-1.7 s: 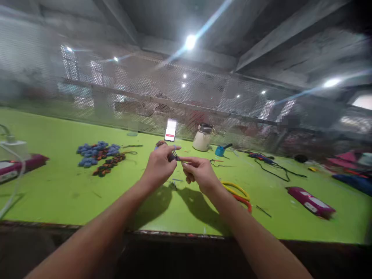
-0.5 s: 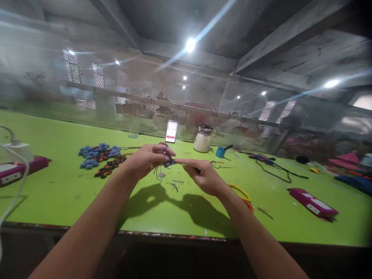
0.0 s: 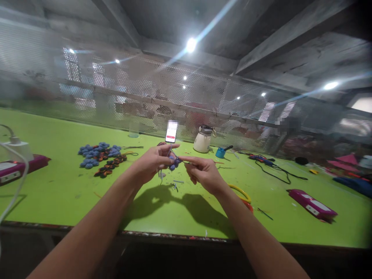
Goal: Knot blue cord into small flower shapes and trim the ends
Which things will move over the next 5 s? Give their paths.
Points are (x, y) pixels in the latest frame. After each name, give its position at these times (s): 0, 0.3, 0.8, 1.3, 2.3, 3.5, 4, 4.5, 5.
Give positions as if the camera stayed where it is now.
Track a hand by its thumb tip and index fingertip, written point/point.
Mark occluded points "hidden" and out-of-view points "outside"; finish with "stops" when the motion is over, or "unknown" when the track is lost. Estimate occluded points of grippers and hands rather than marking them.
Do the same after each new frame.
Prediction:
blue yarn flower: (173, 163) (174, 165) (173, 164) (195, 151) (178, 164) (173, 163) (174, 162) (175, 162) (175, 165)
crochet hook: (183, 161) (183, 162) (182, 162) (205, 151) (189, 163) (184, 162) (184, 162) (185, 163) (183, 165)
left hand: (176, 162)/(181, 146) (177, 165)/(178, 143) (170, 153)/(174, 142) (155, 139)/(145, 154) (178, 151)/(174, 138) (181, 159)/(163, 137) (183, 163)/(167, 139) (182, 164)/(173, 139) (182, 166)/(174, 137)
right hand: (186, 167)/(177, 158) (184, 169)/(176, 157) (186, 168)/(176, 159) (205, 158)/(199, 147) (192, 170)/(183, 160) (184, 166)/(176, 159) (183, 166)/(177, 158) (183, 166)/(177, 159) (181, 167)/(177, 163)

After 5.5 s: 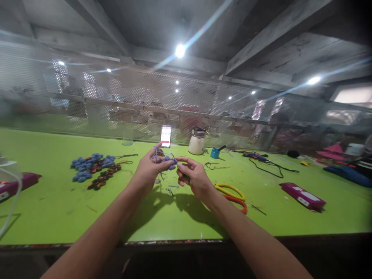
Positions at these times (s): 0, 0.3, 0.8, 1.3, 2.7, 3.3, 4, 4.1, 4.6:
blue yarn flower: (170, 164) (169, 164) (168, 163) (167, 163) (170, 167) (169, 175) (168, 169) stops
crochet hook: (177, 163) (178, 163) (180, 162) (179, 162) (178, 165) (179, 175) (178, 166) stops
left hand: (174, 162)/(162, 144) (172, 162)/(164, 144) (173, 162)/(163, 143) (171, 161)/(164, 143) (174, 166)/(170, 147) (177, 173)/(174, 153) (172, 166)/(170, 149) stops
right hand: (177, 165)/(175, 161) (179, 166)/(176, 163) (182, 166)/(179, 163) (184, 166)/(180, 165) (177, 169)/(172, 161) (175, 174)/(173, 171) (181, 169)/(176, 161) (181, 169)/(176, 162) (184, 168)/(180, 165)

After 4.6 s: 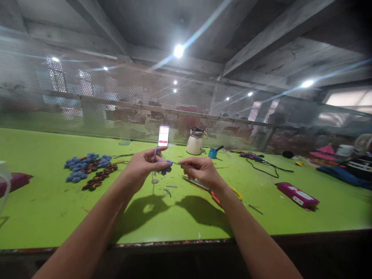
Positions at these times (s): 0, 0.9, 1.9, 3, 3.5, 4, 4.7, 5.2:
left hand: (171, 164)/(168, 149) (167, 165)/(172, 154) (166, 153)/(173, 150) (174, 171)/(177, 149) (169, 164)/(170, 147) (170, 169)/(163, 171) (174, 170)/(162, 136) (174, 167)/(163, 138)
right hand: (182, 168)/(178, 165) (183, 170)/(180, 167) (179, 167)/(177, 167) (174, 171)/(175, 173) (176, 166)/(175, 167) (179, 168)/(179, 170) (176, 169)/(170, 164) (178, 166)/(174, 164)

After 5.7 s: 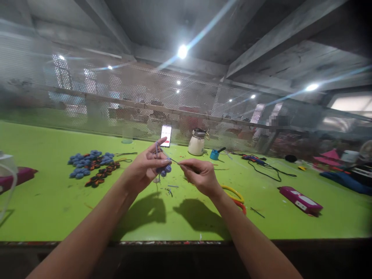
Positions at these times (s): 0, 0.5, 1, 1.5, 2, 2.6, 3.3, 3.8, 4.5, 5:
blue yarn flower: (166, 168) (168, 170) (164, 167) (166, 173) (167, 174) (167, 173) (167, 171) (167, 172) (167, 176) (166, 168)
left hand: (170, 163)/(167, 139) (176, 171)/(175, 141) (170, 161)/(168, 139) (172, 169)/(173, 143) (176, 169)/(179, 156) (175, 169)/(167, 141) (170, 174)/(173, 146) (171, 166)/(170, 145) (173, 174)/(178, 148) (169, 163)/(172, 142)
right hand: (182, 169)/(179, 165) (178, 167)/(177, 169) (181, 166)/(180, 166) (179, 167)/(179, 169) (180, 166)/(178, 168) (177, 168)/(176, 169) (173, 171)/(171, 168) (179, 167)/(175, 163) (177, 169)/(176, 169) (181, 165)/(179, 164)

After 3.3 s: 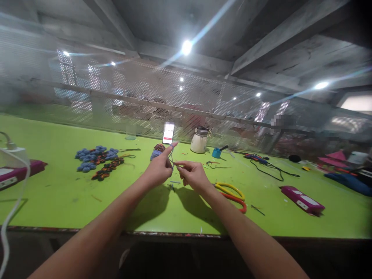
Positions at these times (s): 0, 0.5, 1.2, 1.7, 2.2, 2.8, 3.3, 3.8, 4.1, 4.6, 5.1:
blue yarn flower: (170, 167) (170, 168) (169, 172) (169, 164) (170, 170) (171, 171) (171, 170) (171, 164) (166, 160) (170, 171) (173, 165)
crochet hook: (176, 164) (179, 159) (178, 163) (181, 155) (181, 159) (181, 162) (180, 161) (181, 156) (180, 157) (180, 162) (181, 162)
left hand: (172, 170)/(176, 143) (174, 162)/(173, 142) (176, 170)/(181, 145) (172, 159)/(175, 139) (177, 169)/(184, 154) (178, 169)/(181, 144) (178, 168)/(179, 144) (175, 161)/(178, 140) (169, 157)/(173, 141) (178, 170)/(181, 149) (181, 170)/(181, 146)
right hand: (176, 168)/(173, 164) (181, 163)/(178, 159) (180, 165)/(178, 166) (183, 161)/(181, 161) (184, 160)/(182, 162) (181, 163)/(176, 158) (181, 164)/(176, 158) (184, 161)/(180, 153) (184, 164)/(181, 160) (180, 165)/(175, 158) (182, 160)/(180, 162)

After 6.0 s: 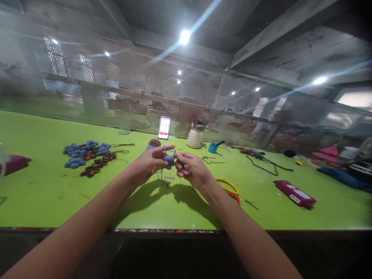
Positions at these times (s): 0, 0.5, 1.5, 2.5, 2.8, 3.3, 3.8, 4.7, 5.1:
blue yarn flower: (169, 161) (170, 162) (166, 163) (163, 171) (163, 174) (164, 180) (164, 166) (160, 161) (159, 163)
crochet hook: (176, 158) (177, 158) (174, 157) (173, 169) (173, 172) (171, 176) (171, 168) (169, 162) (170, 166)
left hand: (171, 165)/(175, 147) (172, 165)/(176, 147) (169, 165)/(174, 151) (164, 172)/(173, 165) (164, 175)/(172, 170) (164, 179)/(173, 174) (166, 168)/(171, 159) (164, 165)/(168, 153) (160, 166)/(163, 160)
right hand: (176, 155)/(176, 159) (176, 158)/(178, 162) (176, 161)/(170, 155) (176, 172)/(168, 169) (178, 175)/(168, 172) (179, 181)/(167, 180) (169, 170)/(166, 168) (174, 166)/(164, 160) (173, 169)/(163, 164)

